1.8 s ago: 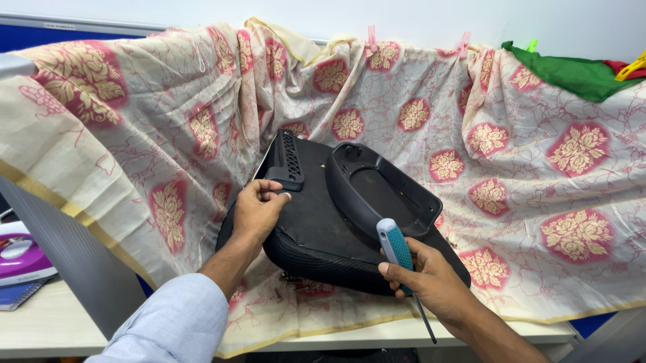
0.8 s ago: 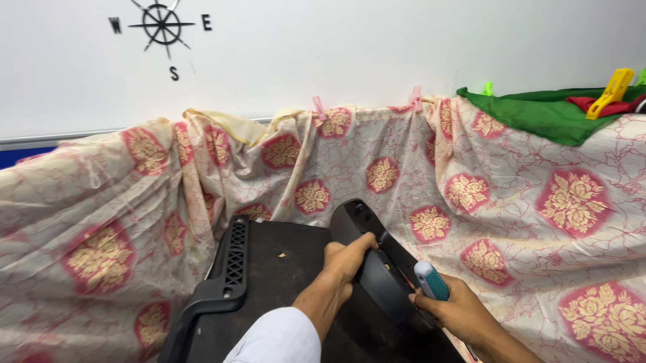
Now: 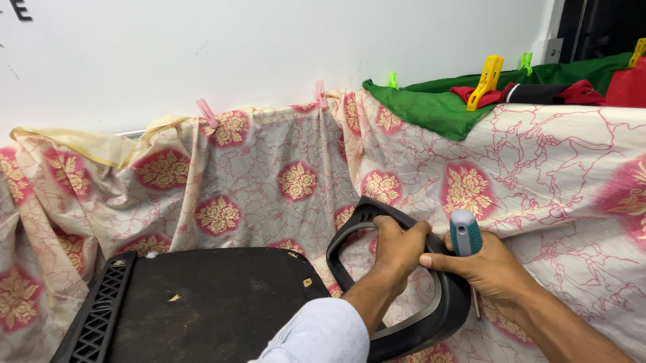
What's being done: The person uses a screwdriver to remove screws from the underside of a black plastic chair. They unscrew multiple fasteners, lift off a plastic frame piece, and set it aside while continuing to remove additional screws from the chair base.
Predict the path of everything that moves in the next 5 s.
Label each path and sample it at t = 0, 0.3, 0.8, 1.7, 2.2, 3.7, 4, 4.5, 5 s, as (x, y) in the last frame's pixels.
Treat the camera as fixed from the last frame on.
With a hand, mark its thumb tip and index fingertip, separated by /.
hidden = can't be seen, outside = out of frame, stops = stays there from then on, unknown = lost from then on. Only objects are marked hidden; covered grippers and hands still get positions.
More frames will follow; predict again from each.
teal and grey screwdriver: (468, 250) (491, 257) (497, 241) (406, 243) (298, 292) (111, 317) (101, 322) (66, 307) (81, 307)
black plastic loop armrest frame: (399, 280) (415, 284) (422, 280) (408, 289) (143, 360) stops
left hand: (427, 222)/(398, 221) (411, 227)/(417, 233) (421, 307)/(421, 312) (397, 308)/(402, 309) (193, 316)/(196, 308) (113, 349)/(68, 350) (109, 349)/(65, 352) (114, 344)/(62, 350) (108, 347)/(65, 354)
right hand: (428, 257)/(445, 257) (451, 262)/(458, 258) (451, 241)/(483, 254) (399, 258)/(403, 233) (281, 319)/(275, 276) (115, 302)/(144, 245) (103, 310)/(134, 249) (47, 285)/(71, 230) (81, 277)/(95, 232)

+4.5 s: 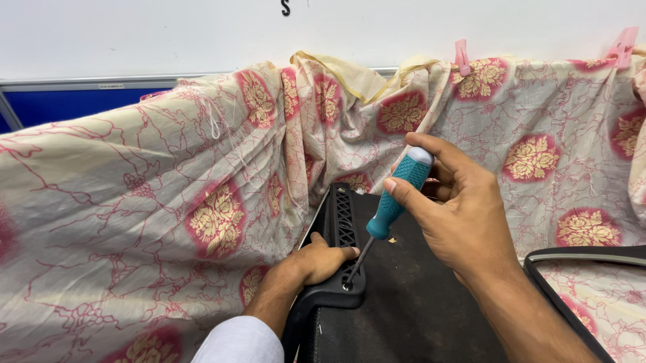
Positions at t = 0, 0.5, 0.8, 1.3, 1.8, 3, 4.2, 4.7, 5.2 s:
teal and grey screwdriver: (390, 210) (396, 214) (398, 216) (395, 219) (379, 215) (384, 216) (390, 215) (394, 222) (390, 224)
right hand: (386, 185)/(404, 139) (407, 187)/(421, 147) (403, 183)/(414, 152) (399, 181)/(414, 150) (372, 176)/(390, 144) (398, 179)/(411, 140) (397, 177)/(405, 150) (402, 188)/(411, 160) (391, 186)/(403, 157)

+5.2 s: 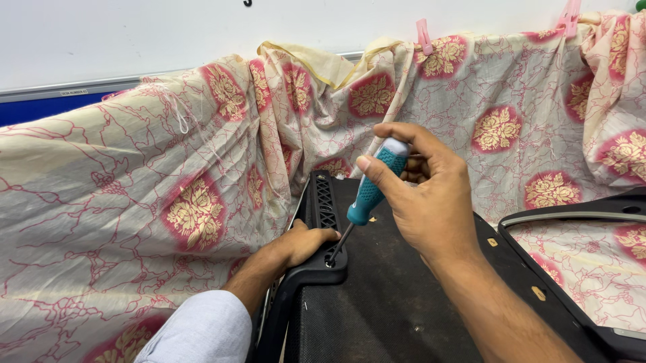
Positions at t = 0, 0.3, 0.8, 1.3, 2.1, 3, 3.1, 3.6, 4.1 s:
right hand: (364, 161)/(373, 133) (376, 162)/(378, 133) (377, 163)/(385, 133) (381, 171)/(392, 137) (360, 161)/(371, 129) (381, 153)/(384, 122) (377, 156)/(373, 131) (354, 157)/(358, 128) (373, 163)/(376, 132)

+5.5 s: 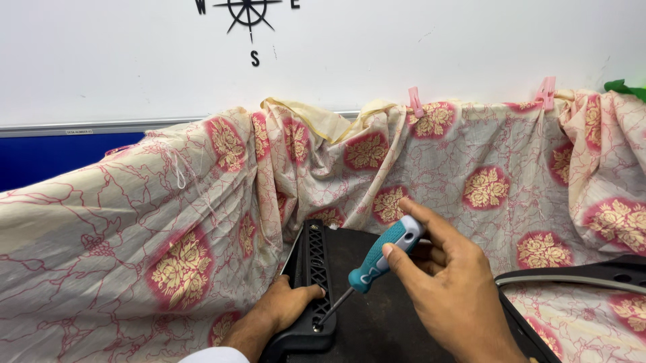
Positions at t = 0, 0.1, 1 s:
teal and grey screwdriver: (371, 268) (375, 269) (365, 251)
right hand: (390, 248)/(399, 205) (392, 246)/(399, 204) (377, 214)/(382, 185)

